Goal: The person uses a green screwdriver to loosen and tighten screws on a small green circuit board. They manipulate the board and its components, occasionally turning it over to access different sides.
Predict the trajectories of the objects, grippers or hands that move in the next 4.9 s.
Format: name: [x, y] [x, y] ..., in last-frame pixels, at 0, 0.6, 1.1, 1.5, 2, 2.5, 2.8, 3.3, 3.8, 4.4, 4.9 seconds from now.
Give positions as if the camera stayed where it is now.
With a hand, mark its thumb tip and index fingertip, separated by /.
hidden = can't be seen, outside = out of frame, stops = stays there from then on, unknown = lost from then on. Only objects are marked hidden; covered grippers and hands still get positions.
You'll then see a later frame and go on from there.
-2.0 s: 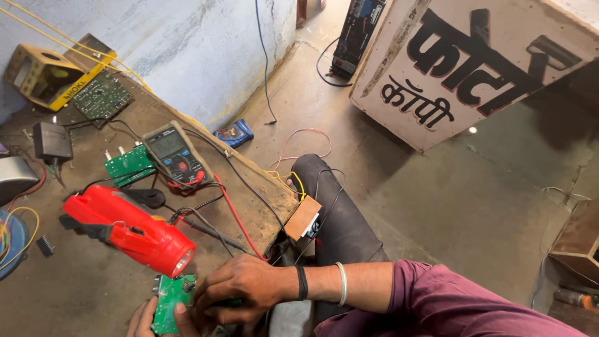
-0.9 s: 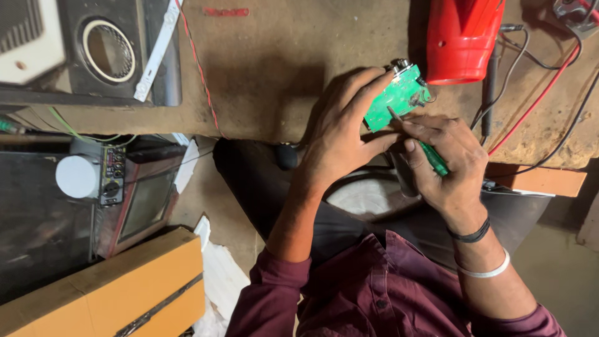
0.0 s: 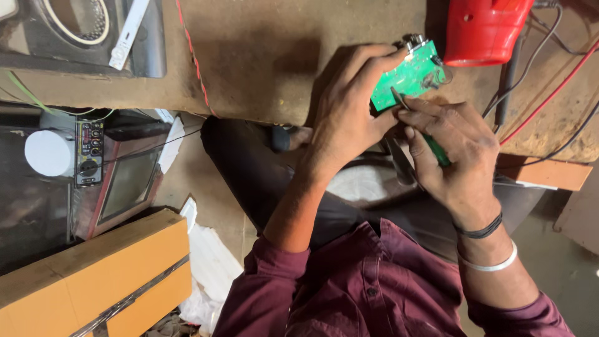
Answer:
small green circuit board: [408, 75] [408, 71] [409, 65] [407, 69] [402, 66] [406, 63] [398, 65] [397, 68] [399, 64] stops
green screwdriver: [426, 136] [427, 126] [427, 122] [425, 126] [417, 120] [419, 116] [425, 120] [424, 120] [424, 122] [421, 124] [419, 124]
left hand: [400, 105]/[403, 48] [392, 107]/[400, 48] [391, 104]/[402, 43] [389, 99]/[401, 41] [386, 100]/[396, 42] [390, 102]/[396, 43] [389, 102]/[392, 42] [386, 104]/[391, 43] [389, 101]/[392, 42] stops
right hand: [410, 125]/[405, 108] [414, 123]/[409, 112] [412, 120]/[407, 107] [409, 121]/[405, 106] [403, 118]/[398, 105] stops

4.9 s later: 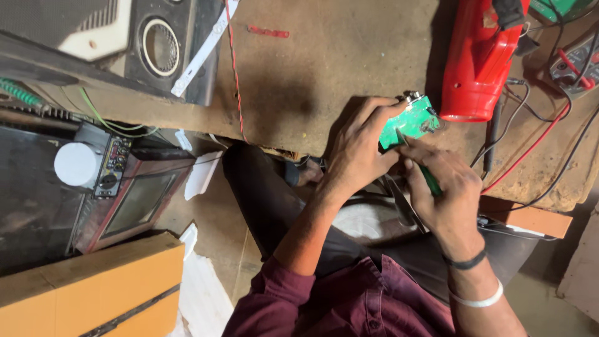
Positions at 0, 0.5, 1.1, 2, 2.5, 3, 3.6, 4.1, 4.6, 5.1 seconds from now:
green screwdriver: [423, 169] [425, 167] [421, 162] [423, 165] [421, 164] [427, 170] [425, 168] [427, 171] [419, 158] [417, 168]

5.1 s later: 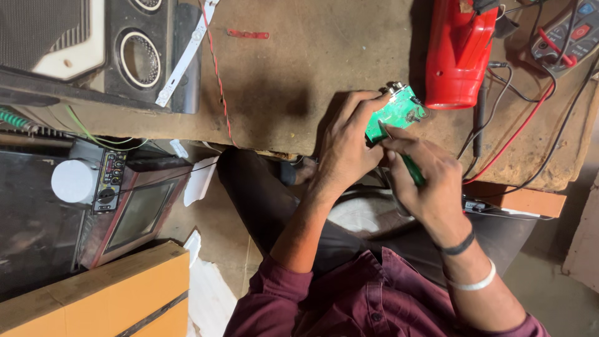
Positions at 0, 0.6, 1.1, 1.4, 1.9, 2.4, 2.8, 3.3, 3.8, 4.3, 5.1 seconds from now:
small green circuit board: [395, 111] [396, 112] [396, 113] [399, 110] [401, 107] [402, 108] [395, 113] [396, 113] [401, 108] [407, 107] [419, 111]
green screwdriver: [405, 159] [405, 158] [409, 164] [408, 160] [407, 154] [410, 161] [454, 145] [453, 144] [430, 158] [434, 159] [453, 155]
left hand: [383, 142]/[386, 94] [380, 143]/[388, 97] [385, 142]/[390, 93] [384, 143]/[390, 94] [387, 137]/[389, 93] [387, 138]/[390, 92] [401, 135]/[386, 95] [400, 133]/[386, 94] [386, 140]/[389, 96] [391, 140]/[395, 98] [399, 145]/[404, 102]
right hand: [394, 155]/[392, 146] [394, 154]/[390, 145] [396, 157]/[392, 149] [395, 156]/[393, 147] [397, 153]/[394, 146] [399, 153]/[397, 144] [470, 138]/[459, 130] [473, 137]/[450, 138] [415, 139]/[407, 138] [413, 133]/[404, 131] [428, 130]/[422, 127]

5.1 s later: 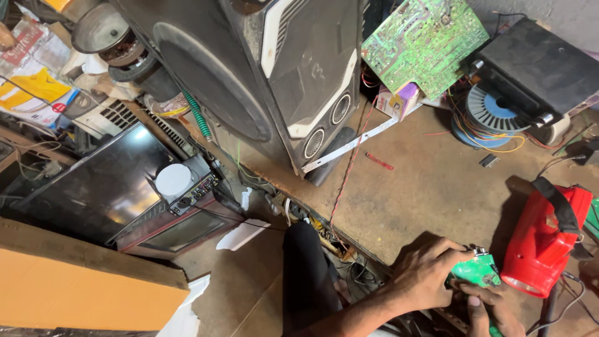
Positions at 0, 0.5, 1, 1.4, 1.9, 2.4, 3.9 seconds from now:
small green circuit board: [476, 271] [477, 280] [490, 287] [487, 290] [482, 277] [492, 281] [452, 219]
green screwdriver: [490, 323] [491, 330] hidden hidden hidden hidden [490, 273]
left hand: [449, 289]/[468, 257] [453, 298]/[470, 265] [466, 303]/[476, 273] [466, 282]/[473, 277] [449, 277]/[453, 274] [444, 271]/[442, 272] [451, 242]/[440, 210]
right hand: [473, 291]/[466, 285] [473, 301]/[466, 292] [485, 288]/[483, 279] [437, 269]/[453, 260] [440, 258]/[447, 254] [440, 256]/[448, 252] [494, 247]/[484, 241]

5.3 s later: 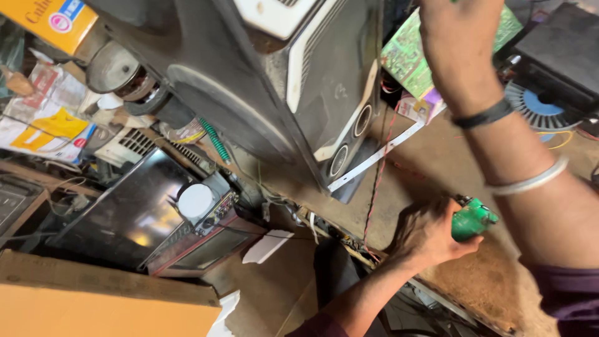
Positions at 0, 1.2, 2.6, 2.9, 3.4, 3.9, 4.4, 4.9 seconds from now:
small green circuit board: [472, 219] [477, 209] [483, 231] [484, 230] [479, 239] [465, 249] stops
green screwdriver: hidden [536, 270] [545, 293] [545, 288] [545, 281] [528, 282] [507, 285] [498, 296]
left hand: [480, 242]/[456, 214] [481, 229]/[469, 197] [484, 250]/[488, 215] [482, 249]/[490, 219] [471, 250]/[484, 227] [466, 250]/[467, 233] [491, 242]/[466, 234] [490, 242]/[465, 234]
right hand: outside [528, 255]/[529, 257] [538, 285]/[541, 282] [537, 281]/[544, 279] [536, 277]/[540, 274] [522, 272]/[522, 274] [495, 278]/[510, 274] [478, 286]/[484, 270]

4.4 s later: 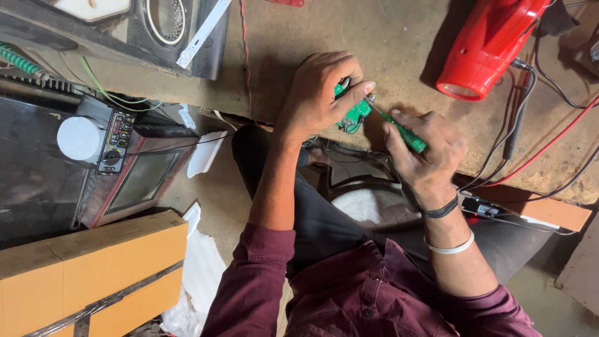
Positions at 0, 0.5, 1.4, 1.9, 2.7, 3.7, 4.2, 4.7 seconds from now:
green screwdriver: [398, 128] [388, 144] [417, 129] [397, 142] [394, 140] [402, 142] [389, 149] [389, 147]
right hand: [387, 124]/[399, 115] [371, 140]/[370, 123] [401, 123]/[394, 118] [377, 138]/[379, 130] [376, 133]/[375, 124] [387, 134]/[382, 129] [375, 143]/[374, 134] [371, 146]/[371, 131]

